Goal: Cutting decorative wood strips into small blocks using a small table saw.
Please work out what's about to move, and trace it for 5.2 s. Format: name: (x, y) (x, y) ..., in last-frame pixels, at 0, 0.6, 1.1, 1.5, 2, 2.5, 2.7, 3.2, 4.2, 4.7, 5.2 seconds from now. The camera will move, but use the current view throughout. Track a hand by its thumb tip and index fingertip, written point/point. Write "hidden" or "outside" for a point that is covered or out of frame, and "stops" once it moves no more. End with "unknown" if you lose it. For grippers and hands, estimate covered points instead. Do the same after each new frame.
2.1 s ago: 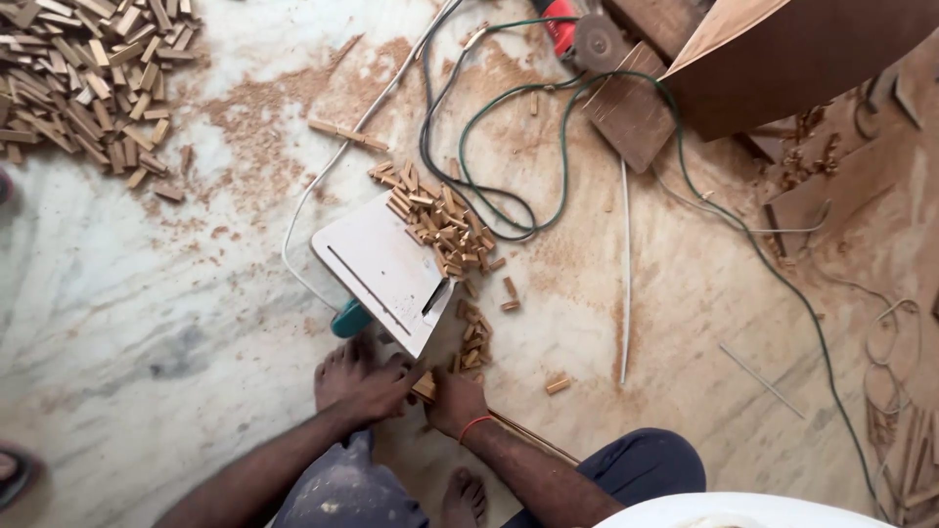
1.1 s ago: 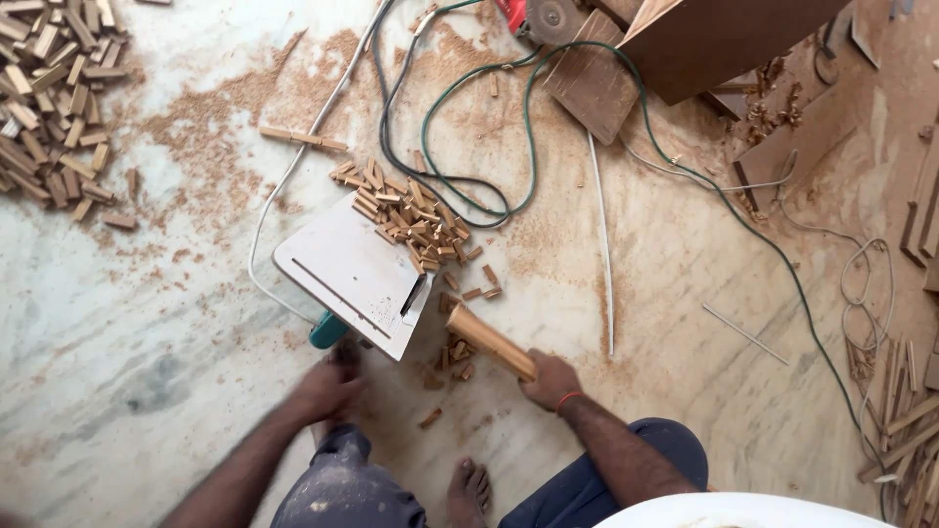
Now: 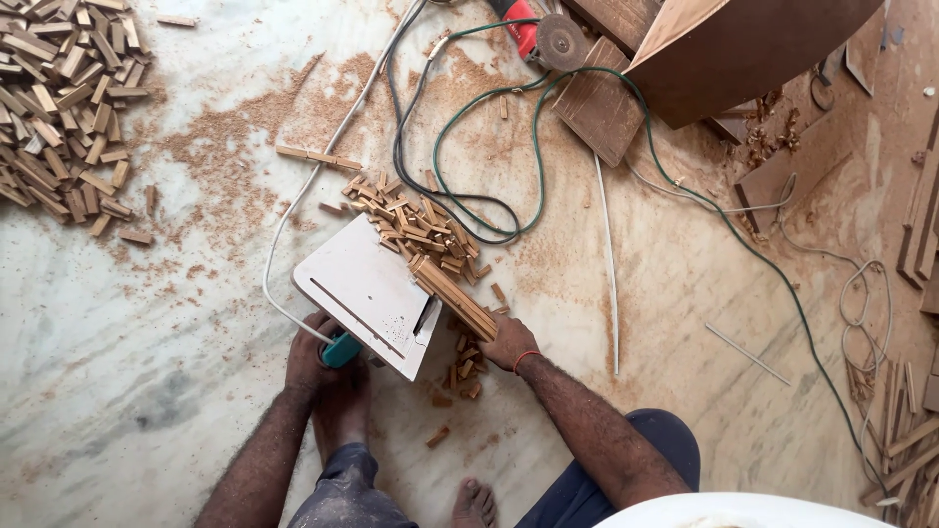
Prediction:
bundle of thin wood strips: (458, 301) (457, 320) (477, 322) (470, 312) (456, 295) (450, 318) (459, 328) (448, 287) (450, 371) (413, 415) (480, 375)
left hand: (350, 360)/(344, 319) (353, 354)/(344, 313) (354, 355)/(344, 314) (357, 357)/(346, 313) (357, 357)/(344, 314) (355, 352)/(337, 313) (352, 351)/(338, 314) (353, 353)/(340, 313) (343, 371)/(325, 362) (398, 390)/(390, 384) (387, 385)/(371, 387)
right hand: (482, 344)/(487, 325) (484, 363)/(488, 343) (493, 357)/(499, 341) (488, 346)/(494, 335) (472, 334)/(476, 318) (468, 352)/(469, 332) (472, 357)/(471, 337) (455, 317)/(462, 303) (454, 394)/(450, 368) (413, 439)/(426, 396) (504, 407)/(504, 383)

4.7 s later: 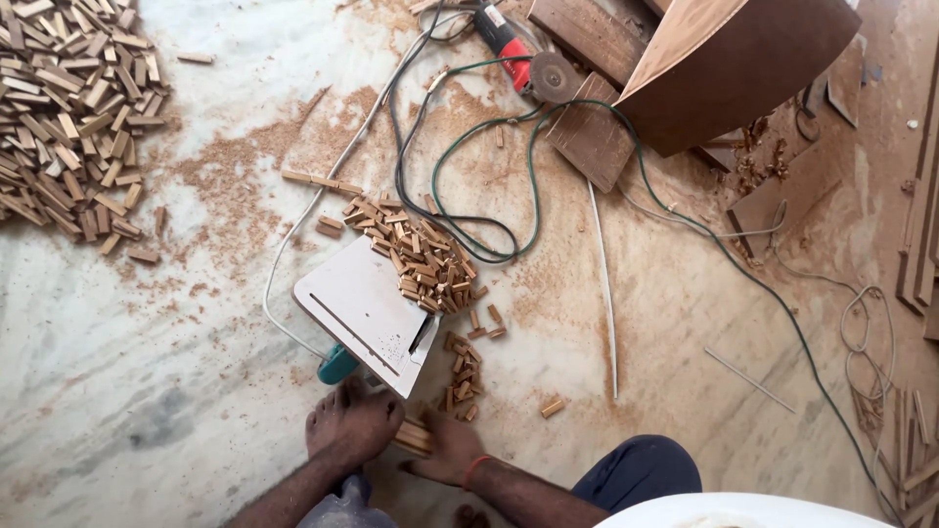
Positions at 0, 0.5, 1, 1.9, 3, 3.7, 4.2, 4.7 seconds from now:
bundle of thin wood strips: (415, 437) (482, 400) (468, 332) (458, 333) (453, 319) (449, 361) (410, 426) (430, 391)
left hand: (400, 410)/(392, 404) (389, 408)/(374, 411) (344, 390)/(340, 349) (359, 381)/(352, 341) (358, 382)/(352, 342) (357, 381)/(347, 348) (389, 405)/(382, 391) (369, 366)/(359, 357)
right hand: (414, 462)/(428, 419) (507, 432)/(507, 409) (487, 371)/(494, 358) (479, 372)/(482, 358) (464, 349)/(469, 337) (457, 384)/(460, 368) (408, 456)/(410, 428) (404, 396)/(404, 371)

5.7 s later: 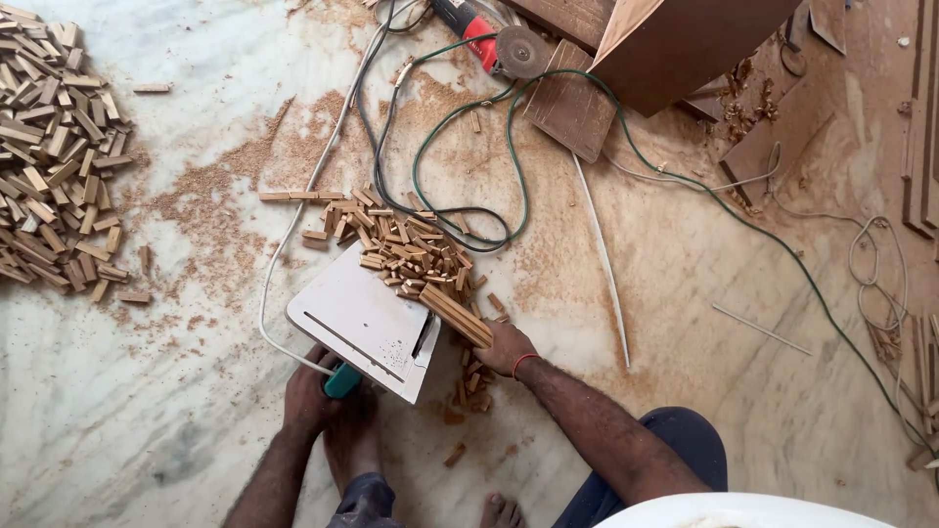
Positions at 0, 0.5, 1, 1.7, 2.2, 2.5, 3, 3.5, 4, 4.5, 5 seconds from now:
bundle of thin wood strips: (458, 315) (454, 323) (460, 363) (448, 319) (440, 328) (451, 359) (420, 432) (450, 428) (479, 341) (456, 315) (454, 320)
left hand: (355, 385)/(347, 350) (364, 389)/(345, 350) (365, 389)/(345, 352) (364, 392)/(345, 352) (361, 389)/(343, 351) (365, 389)/(348, 360) (410, 418)/(387, 403) (422, 410)/(402, 406) (363, 421)/(338, 418) (355, 393)/(350, 355) (366, 394)/(350, 352)
right hand: (477, 351)/(479, 329) (473, 356)/(477, 342) (478, 388)/(477, 369) (459, 348)/(461, 329) (457, 359)/(463, 345) (459, 379)/(460, 362) (418, 450)/(426, 419) (458, 448)/(463, 418) (496, 368)/(504, 359) (470, 347)/(475, 330) (470, 355)/(476, 335)

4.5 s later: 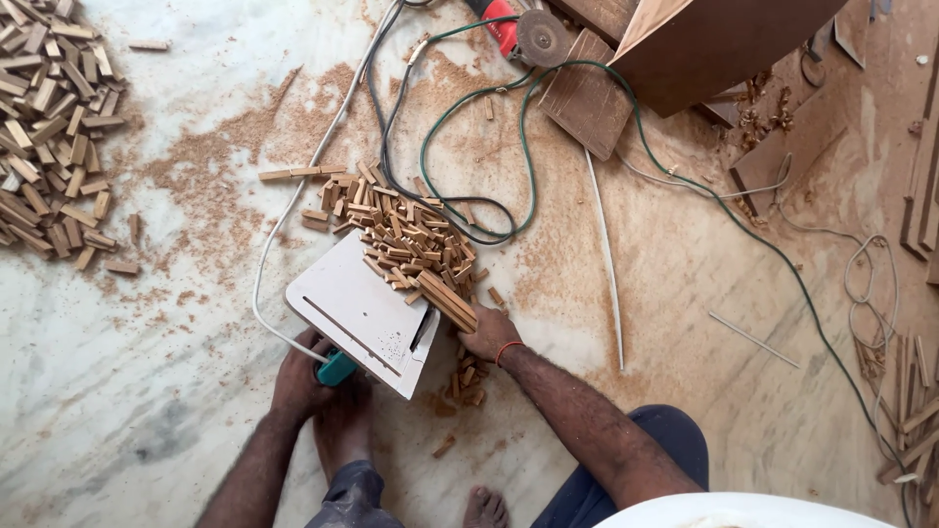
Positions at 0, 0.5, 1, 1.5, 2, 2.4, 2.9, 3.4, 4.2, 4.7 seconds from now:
bundle of thin wood strips: (449, 301) (447, 306) (450, 348) (452, 305) (443, 298) (435, 304) (447, 347) (493, 419) (481, 419) (461, 317)
left hand: (340, 374)/(337, 335) (351, 375)/(337, 331) (349, 372)/(336, 328) (355, 370)/(336, 328) (355, 369)/(339, 329) (355, 364)/(336, 328) (347, 368)/(331, 330) (407, 397)/(382, 382) (425, 393)/(384, 378) (345, 394)/(319, 360)
right hand: (461, 334)/(467, 316) (461, 342)/(468, 322) (460, 373)/(460, 349) (455, 330)/(463, 312) (450, 326)/(457, 310) (444, 335)/(450, 319) (449, 369)/(453, 355) (418, 418)/(423, 387) (469, 431)/(473, 401) (475, 351)/(481, 337)

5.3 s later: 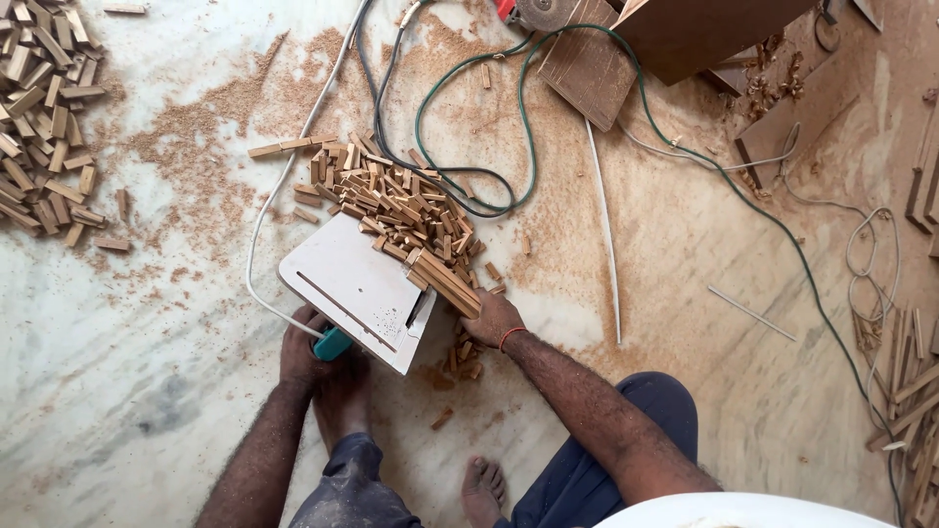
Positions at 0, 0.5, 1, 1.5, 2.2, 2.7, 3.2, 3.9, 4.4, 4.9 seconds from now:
bundle of thin wood strips: (448, 285) (444, 318) (464, 300) (448, 278) (436, 301) (451, 352) (439, 371) stops
left hand: (354, 345)/(336, 313) (353, 345)/(338, 313) (353, 347)/(339, 311) (357, 350)/(339, 310) (354, 346)/(337, 312) (369, 380)/(360, 377) (423, 354)/(415, 363) (435, 353)/(429, 349) (435, 359)/(429, 363) (442, 358)/(434, 353)
right hand: (464, 322)/(473, 301) (464, 346)/(465, 328) (469, 327)/(474, 317) (453, 309)/(462, 293) (451, 333)/(455, 314) (453, 372)/(459, 349) (438, 405)/(452, 370) (440, 413)/(449, 362) (435, 398)/(447, 357) (444, 392)/(457, 369)

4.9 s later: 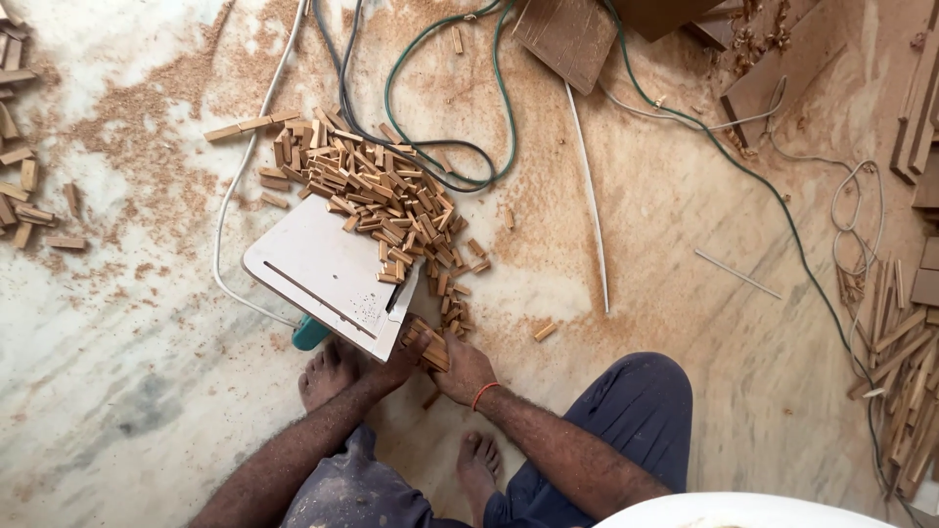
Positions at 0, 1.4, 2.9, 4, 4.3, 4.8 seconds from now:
bundle of thin wood strips: (430, 346) (416, 251) (431, 294) (503, 329) (463, 359) (471, 343)
left hand: (430, 334)/(422, 329) (327, 338)/(313, 301) (320, 321)/(298, 298) (475, 366)/(467, 330) (476, 347)/(472, 353) (476, 330)/(472, 329)
right hand: (433, 370)/(446, 346) (427, 279)/(437, 263) (433, 315)/(436, 297) (471, 251)/(494, 241) (449, 274)/(449, 288) (452, 372)/(460, 323)

